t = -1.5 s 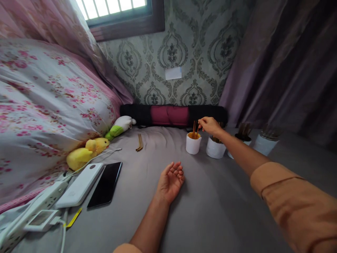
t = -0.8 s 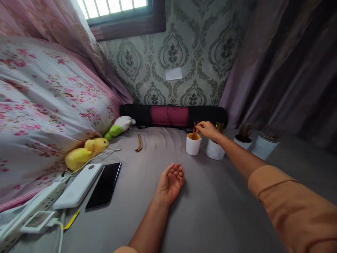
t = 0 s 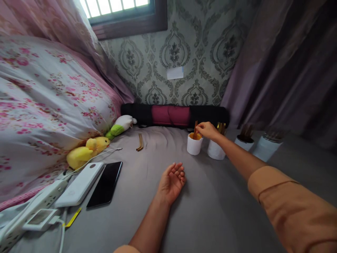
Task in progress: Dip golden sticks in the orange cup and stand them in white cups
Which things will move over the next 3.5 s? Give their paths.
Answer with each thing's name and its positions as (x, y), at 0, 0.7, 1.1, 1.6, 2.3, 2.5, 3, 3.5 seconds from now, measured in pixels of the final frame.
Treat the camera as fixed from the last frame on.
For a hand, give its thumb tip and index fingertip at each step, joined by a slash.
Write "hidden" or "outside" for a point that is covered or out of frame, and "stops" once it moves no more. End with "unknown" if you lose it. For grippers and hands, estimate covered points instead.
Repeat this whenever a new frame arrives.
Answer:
right hand: (196, 128)/(195, 130) (196, 127)/(195, 130) (198, 128)/(196, 131) (202, 129)/(200, 130) (196, 145)/(194, 151) (192, 151)/(190, 157) (192, 157)/(189, 164) (192, 158)/(190, 165)

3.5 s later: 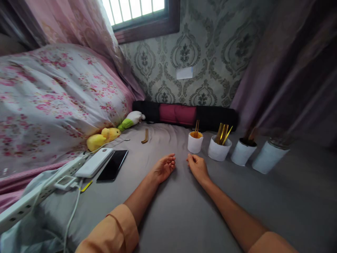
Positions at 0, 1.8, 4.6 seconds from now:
left hand: (174, 159)/(174, 155) (147, 141)/(148, 140) (153, 138)/(153, 136)

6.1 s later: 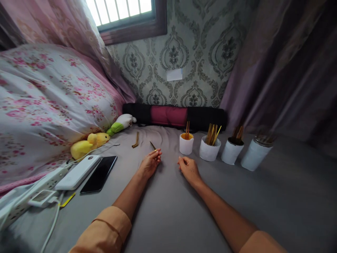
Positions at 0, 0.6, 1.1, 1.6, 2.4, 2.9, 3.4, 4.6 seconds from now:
thin golden stick: (155, 148) (162, 152) (165, 151) (166, 148) (172, 146) (178, 146) (180, 146) (180, 151)
left hand: (160, 153)/(160, 150) (168, 160)/(170, 158) (172, 167)/(174, 164) (171, 168)/(174, 164) (171, 169)/(176, 165) (171, 171)/(176, 169) (171, 172)/(176, 170) (171, 173)/(176, 175)
right hand: (180, 157)/(177, 165) (179, 158)/(177, 164) (178, 159)/(176, 164) (177, 162)/(176, 164) (180, 161)/(177, 159) (179, 157)/(176, 156) (182, 156)/(177, 154) (178, 156)/(176, 157)

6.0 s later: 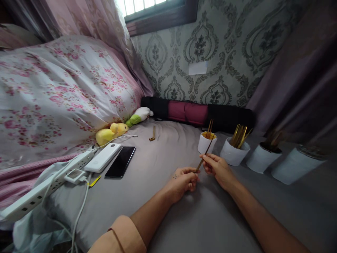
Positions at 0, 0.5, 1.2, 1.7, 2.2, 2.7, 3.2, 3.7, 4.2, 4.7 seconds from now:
thin golden stick: (205, 153) (205, 154) (207, 156) (207, 156) (209, 159) (210, 159) (210, 158) (213, 151) (229, 136) (229, 122)
left hand: (199, 177)/(200, 172) (198, 173)/(199, 172) (199, 177)/(201, 173) (199, 178)/(200, 174) (200, 179)/(201, 174) (200, 179)/(200, 174) (199, 176)/(200, 173) (195, 171)/(198, 170) (193, 169)/(197, 168) (192, 168)/(196, 168)
right hand: (204, 156)/(200, 157) (204, 157)/(201, 159) (205, 157)/(201, 158) (206, 156)/(202, 156) (220, 140)/(215, 144) (224, 135)/(222, 141) (225, 135)/(223, 140) (230, 129)/(228, 134) (256, 117)/(252, 121) (254, 104)/(249, 109)

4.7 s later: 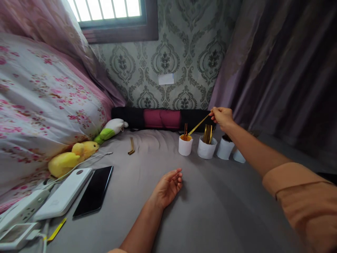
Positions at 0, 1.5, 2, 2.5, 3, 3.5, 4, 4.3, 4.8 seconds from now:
thin golden stick: (200, 124) (189, 131) stops
right hand: (213, 107)/(210, 112) (190, 122)/(189, 125) (190, 123)/(189, 126) (190, 125)/(188, 127) (190, 126)/(189, 129) (192, 126)/(190, 128) (195, 123)/(193, 126) (196, 124)/(194, 128) (195, 132)/(193, 138)

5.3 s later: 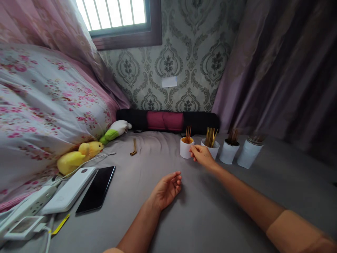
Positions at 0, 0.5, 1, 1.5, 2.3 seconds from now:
left hand: (178, 174)/(180, 173) (178, 174)/(179, 173) (175, 171)/(177, 170) (164, 160)/(164, 160) (136, 152)/(137, 151)
right hand: (191, 146)/(189, 152) (187, 157)/(185, 163) (187, 159)/(184, 164) stops

